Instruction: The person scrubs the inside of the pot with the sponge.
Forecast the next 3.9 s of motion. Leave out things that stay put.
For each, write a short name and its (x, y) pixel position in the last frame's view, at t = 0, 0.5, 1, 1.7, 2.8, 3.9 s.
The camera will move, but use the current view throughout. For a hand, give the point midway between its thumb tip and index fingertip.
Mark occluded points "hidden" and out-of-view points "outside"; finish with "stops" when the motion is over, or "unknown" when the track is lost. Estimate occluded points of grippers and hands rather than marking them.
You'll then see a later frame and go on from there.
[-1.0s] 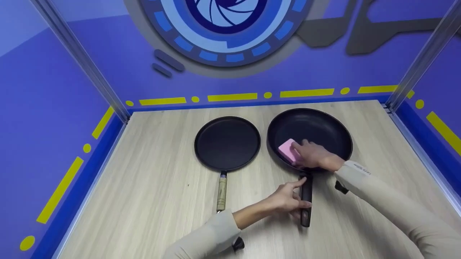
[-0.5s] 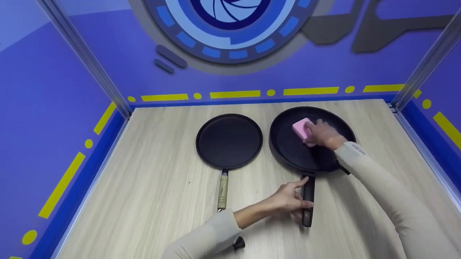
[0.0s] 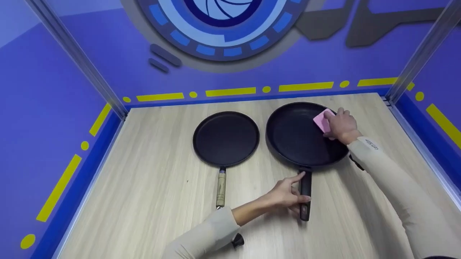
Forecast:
pink sponge: (325, 121) (338, 138) (327, 157) (281, 136) (316, 124) (370, 141)
right hand: (327, 131) (338, 141) (326, 159) (282, 135) (318, 126) (374, 141)

